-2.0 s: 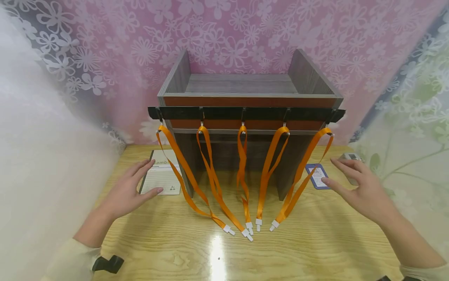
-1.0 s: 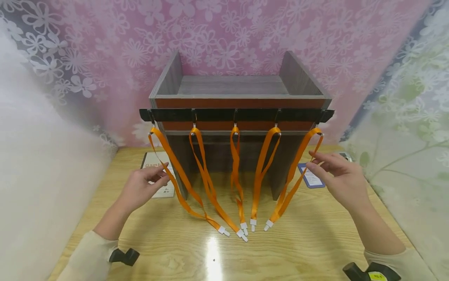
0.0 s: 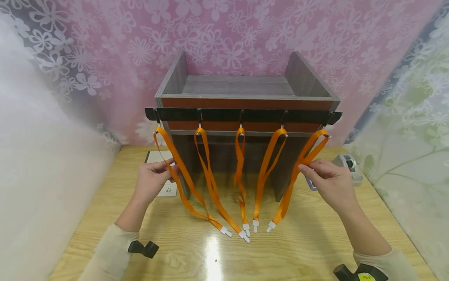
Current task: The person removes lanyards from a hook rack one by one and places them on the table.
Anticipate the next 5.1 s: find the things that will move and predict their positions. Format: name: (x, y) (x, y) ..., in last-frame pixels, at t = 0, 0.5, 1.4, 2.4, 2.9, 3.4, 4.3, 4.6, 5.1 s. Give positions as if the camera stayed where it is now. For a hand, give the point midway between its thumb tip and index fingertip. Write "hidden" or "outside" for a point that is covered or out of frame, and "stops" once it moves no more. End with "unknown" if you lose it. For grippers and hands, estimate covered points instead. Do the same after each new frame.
orange lanyard with white clip: (296, 172) (296, 172) (314, 171) (371, 168) (382, 175) (373, 192) (348, 210) (344, 211) (334, 210)
right hand: (305, 170) (304, 168) (328, 160) (391, 155) (399, 166) (386, 180) (367, 193) (360, 198) (351, 201)

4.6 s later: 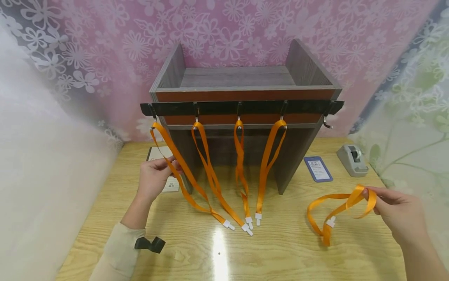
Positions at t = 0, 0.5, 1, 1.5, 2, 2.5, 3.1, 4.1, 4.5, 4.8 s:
orange lanyard with white clip: (348, 204) (337, 203) (335, 209) (329, 215) (326, 218) (328, 216) stops
right hand: (365, 190) (356, 194) (350, 201) (345, 207) (341, 214) (346, 211) (351, 200) (353, 186) (346, 184) (337, 183)

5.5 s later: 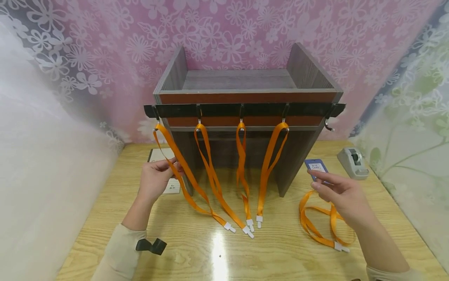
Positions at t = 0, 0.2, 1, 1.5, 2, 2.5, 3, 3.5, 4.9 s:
orange lanyard with white clip: (265, 171) (265, 171) (265, 171) (265, 171) (262, 167) (261, 167) (264, 166) (275, 163) (317, 187)
right hand: (315, 179) (309, 178) (290, 171) (278, 165) (267, 168) (263, 170) (267, 168) (279, 171) (323, 191)

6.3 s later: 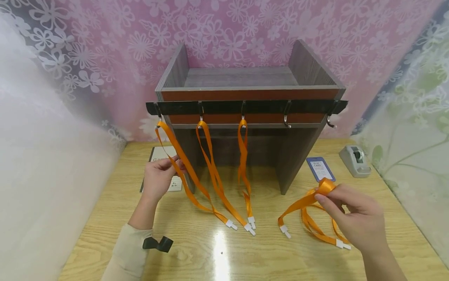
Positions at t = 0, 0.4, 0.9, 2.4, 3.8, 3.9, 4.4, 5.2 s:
orange lanyard with white clip: (309, 199) (303, 202) (297, 206) (278, 221) (280, 224) (280, 224) (279, 223) (277, 220)
right hand: (321, 200) (315, 207) (307, 215) (291, 230) (289, 237) (288, 237) (288, 232) (283, 217)

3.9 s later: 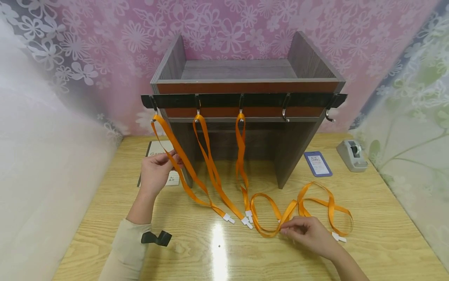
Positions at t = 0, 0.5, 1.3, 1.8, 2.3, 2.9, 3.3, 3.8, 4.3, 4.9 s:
right hand: (285, 231) (285, 226) (281, 211) (280, 206) (278, 201) (274, 191) (267, 184) (263, 175) (254, 166) (246, 158)

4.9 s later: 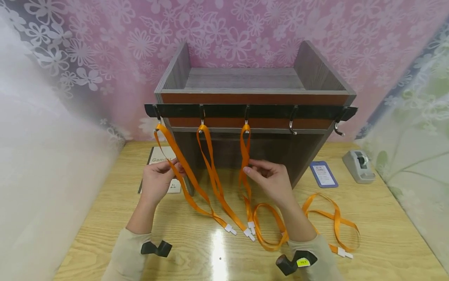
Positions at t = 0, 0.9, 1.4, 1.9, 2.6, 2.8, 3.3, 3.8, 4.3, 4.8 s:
orange lanyard with white clip: (244, 169) (244, 167) (246, 166) (257, 162) (262, 194) (260, 199) (254, 202) (253, 196) (250, 200) (251, 204)
right hand: (250, 167) (249, 166) (252, 165) (261, 162) (265, 201) (262, 208) (258, 208) (257, 202) (256, 204) (256, 207)

